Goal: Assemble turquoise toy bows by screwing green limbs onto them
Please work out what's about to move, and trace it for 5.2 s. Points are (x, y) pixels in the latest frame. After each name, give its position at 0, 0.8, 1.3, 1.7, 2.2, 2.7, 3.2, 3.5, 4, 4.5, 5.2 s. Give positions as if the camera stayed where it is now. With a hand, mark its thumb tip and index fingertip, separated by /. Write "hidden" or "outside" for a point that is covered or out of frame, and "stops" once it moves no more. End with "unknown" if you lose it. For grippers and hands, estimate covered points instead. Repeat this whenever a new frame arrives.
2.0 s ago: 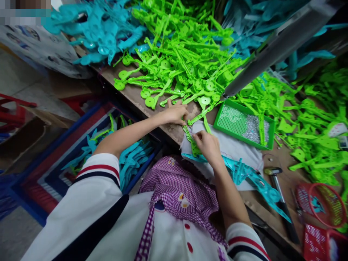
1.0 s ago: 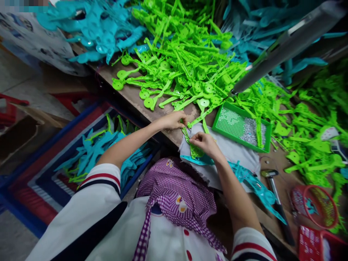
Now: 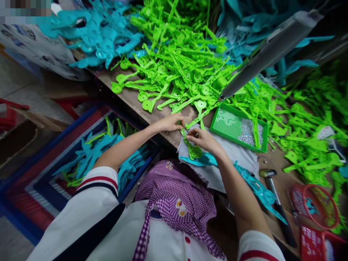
green bow limb base half: (188, 144) (189, 146) (187, 142) (186, 141) (187, 142) (191, 150) (191, 151) (191, 151) (192, 151) (193, 151) (181, 127)
left hand: (181, 127)/(183, 128) (181, 127)/(183, 128) (182, 127)/(184, 128) (181, 127)/(184, 128) (186, 146)/(191, 146) (184, 147)/(192, 148) (184, 146)/(194, 149) (184, 146)/(193, 149) (184, 146)/(192, 150) (187, 147)/(195, 149) (203, 158)/(206, 157)
right hand: (185, 137)/(187, 137) (185, 134)/(184, 133) (191, 144)/(190, 146) (192, 150)/(190, 152) (192, 148)/(192, 148) (200, 150)/(199, 151) (201, 150)/(199, 150) (201, 152)/(198, 150) (206, 158)/(202, 156) (206, 159)/(202, 156) (208, 159)/(206, 159)

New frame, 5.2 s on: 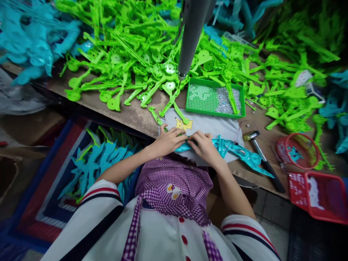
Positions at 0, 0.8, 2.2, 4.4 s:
left hand: (184, 141)/(187, 140) (184, 142)/(187, 142) (183, 141)/(186, 142) (165, 171)/(162, 156)
right hand: (190, 141)/(188, 142) (203, 138)/(202, 133) (213, 138)/(215, 134) (181, 151)/(177, 139)

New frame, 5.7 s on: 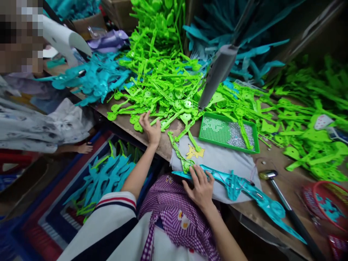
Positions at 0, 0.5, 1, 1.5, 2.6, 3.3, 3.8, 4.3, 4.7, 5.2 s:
clear plastic blade insert: hidden hidden hidden hidden hidden hidden hidden (278, 92) (197, 138) (164, 153)
left hand: (158, 121)/(152, 113) (150, 108)/(147, 99) (147, 101)/(148, 96) (160, 121)/(159, 113) (161, 121)/(159, 114) (161, 121)/(163, 115) (162, 121)/(164, 117) (161, 124)/(159, 119) (191, 148)/(190, 135) (164, 150)/(158, 148)
right hand: (185, 178)/(189, 167) (189, 181)/(191, 174) (193, 181)/(194, 172) (213, 170)/(216, 162) (267, 135)/(260, 133) (250, 80)/(245, 81) (245, 80)/(241, 81) (317, 80)/(313, 75) (212, 125)/(208, 111) (188, 144)/(183, 143)

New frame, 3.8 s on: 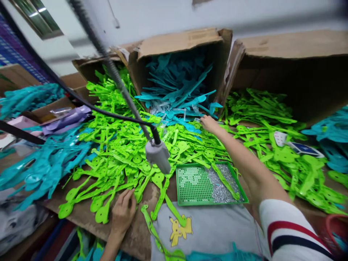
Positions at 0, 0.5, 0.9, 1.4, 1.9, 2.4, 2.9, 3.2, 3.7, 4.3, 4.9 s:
clear plastic blade insert: hidden (223, 169) outside outside outside outside outside outside outside outside outside
green bow limb base half: (158, 241) (158, 241) (158, 241) (158, 241) (158, 241) (163, 251) (163, 255) (161, 257) outside outside outside
left hand: (132, 195)/(133, 191) (126, 212)/(123, 205) outside/(157, 233) outside/(129, 251) (140, 244)/(134, 221) (149, 242)/(143, 216) (156, 239)/(147, 212) (156, 238)/(151, 212) (156, 236)/(151, 214) (154, 234)/(151, 217) (136, 191)/(140, 183)
right hand: (202, 123)/(199, 122) (248, 148)/(242, 141) (172, 232)/(165, 200) (167, 227)/(161, 224) outside/(183, 253) outside/(179, 252) outside/(179, 252) outside/(179, 253) outside/(180, 253) outside/(181, 253) outside/(180, 256)

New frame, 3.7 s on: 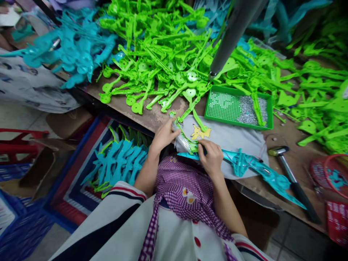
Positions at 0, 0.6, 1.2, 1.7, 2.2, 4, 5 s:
clear plastic blade insert: (181, 140) (181, 141) (178, 133) stops
green bow limb cover half: hidden hidden hidden hidden hidden (181, 123) (185, 139)
left hand: (179, 131)/(176, 119) (179, 129)/(176, 120) (169, 94)/(171, 90) (173, 77)/(177, 69) (166, 76)/(174, 73) (164, 126)/(161, 125) (176, 123)/(177, 117)
right hand: (199, 145)/(197, 142) (200, 145)/(198, 142) (202, 147)/(200, 141) (187, 101)/(182, 96) (191, 123)/(187, 124) (203, 123)/(205, 106) (193, 141)/(194, 143)

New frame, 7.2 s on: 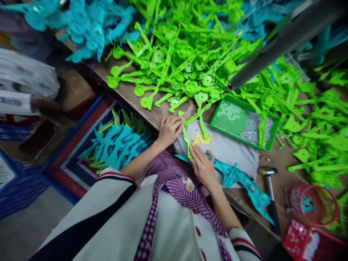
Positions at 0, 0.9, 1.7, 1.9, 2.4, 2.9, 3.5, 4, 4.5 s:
grey electric screwdriver: (283, 44) (283, 44) (300, 63) (283, 77) (275, 84) (302, 80) (213, 76) (192, 75) (233, 63)
right hand: (191, 158)/(188, 147) (194, 156)/(190, 148) (255, 68)/(251, 71) (260, 77)/(248, 81) (256, 86)/(239, 90) (278, 90)/(259, 89) (198, 81)/(189, 84) (181, 83)/(181, 92) (217, 74)/(206, 76)

